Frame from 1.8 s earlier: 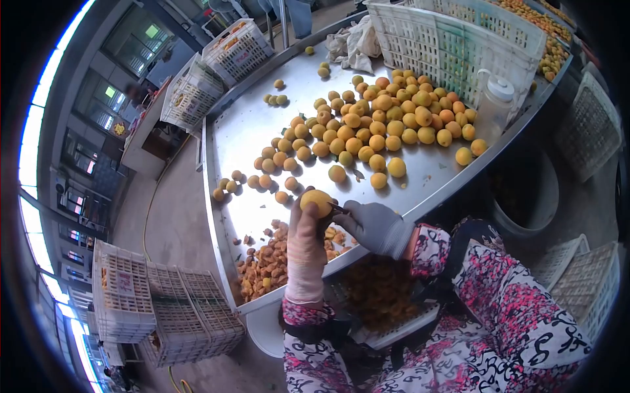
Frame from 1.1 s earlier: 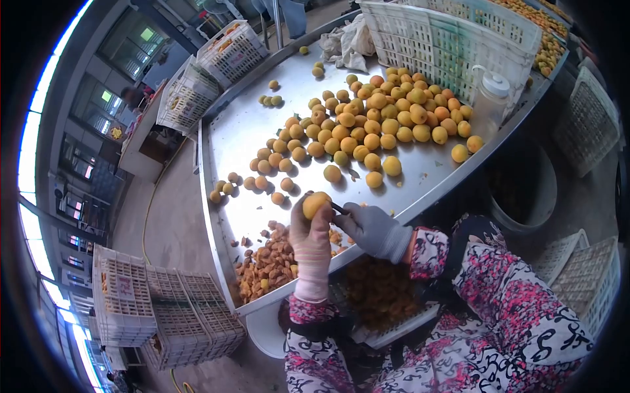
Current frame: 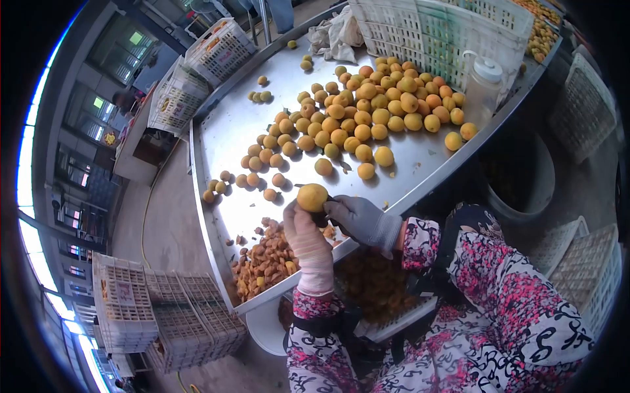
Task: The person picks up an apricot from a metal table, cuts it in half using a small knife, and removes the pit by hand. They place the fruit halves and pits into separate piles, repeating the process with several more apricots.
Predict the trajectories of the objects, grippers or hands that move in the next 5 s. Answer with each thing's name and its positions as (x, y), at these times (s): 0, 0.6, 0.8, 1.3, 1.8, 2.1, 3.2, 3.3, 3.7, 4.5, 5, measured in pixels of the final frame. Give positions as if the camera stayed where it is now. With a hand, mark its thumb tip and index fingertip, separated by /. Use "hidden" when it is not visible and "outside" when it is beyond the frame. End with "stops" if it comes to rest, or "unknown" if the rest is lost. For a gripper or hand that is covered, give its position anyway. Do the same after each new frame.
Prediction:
small knife with red handle: (330, 198) (326, 210) (329, 212) (330, 216) (331, 214) (330, 215) (342, 200) (340, 199) (337, 195) (348, 172) (338, 187)
yellow apricot: (312, 197) (308, 206) (311, 209) (314, 214) (313, 209) (314, 208) (330, 221) (329, 219) (324, 220) (321, 197) (329, 213)
left hand: (296, 202)/(305, 196) (310, 197)/(309, 194) (309, 201)/(313, 197) (315, 210)/(314, 204) (311, 208)/(311, 195) (313, 210)/(311, 194) (339, 224)/(325, 205) (339, 221)/(324, 203) (332, 216)/(317, 204) (304, 200)/(304, 192) (319, 213)/(316, 194)
right hand: (327, 203)/(328, 212) (324, 221)/(329, 216) (326, 223)/(326, 220) (329, 224)/(335, 227) (332, 228)/(327, 224) (330, 229)/(339, 227) (331, 214)/(326, 210) (330, 211)/(326, 206) (322, 203)/(318, 206) (331, 178)/(326, 186) (322, 197)/(321, 203)

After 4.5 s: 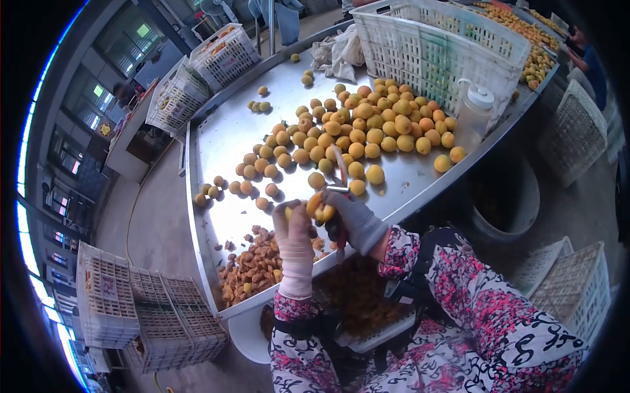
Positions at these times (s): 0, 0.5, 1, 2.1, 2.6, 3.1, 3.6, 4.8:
small knife with red handle: (342, 187) (332, 200) (326, 196) (344, 185) (323, 209) (305, 225) (316, 222) (317, 213)
yellow apricot: (315, 208) (321, 224) (314, 209) (323, 203) (312, 228) (303, 222) (304, 233) (311, 224)
left hand: (298, 210)/(298, 203) (312, 223)/(310, 205) (302, 207)/(313, 200) (301, 223)/(317, 215) (296, 208)/(323, 217) (295, 208)/(307, 205) (281, 216)/(303, 207) (312, 226)/(320, 217)
right hand: (326, 192)/(320, 199) (316, 209)/(315, 214) (307, 207)/(317, 206) (326, 186)/(326, 200) (310, 218)/(316, 217) (303, 231)/(311, 216) (304, 233)/(307, 222) (303, 235)/(316, 225)

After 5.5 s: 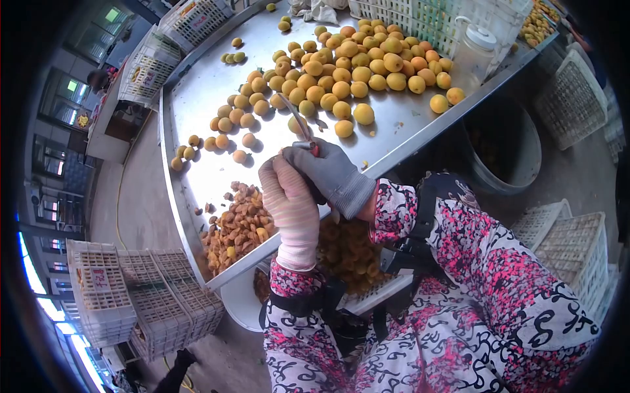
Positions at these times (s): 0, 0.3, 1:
small knife with red handle: (310, 142) (312, 139) (326, 129)
yellow apricot: (292, 169) (298, 168) (306, 157)
left hand: (279, 159)/(286, 154) (278, 155)/(286, 148) (312, 172)/(293, 160)
right hand: (289, 151)/(288, 159) (288, 148)/(285, 154) (303, 139)/(310, 154)

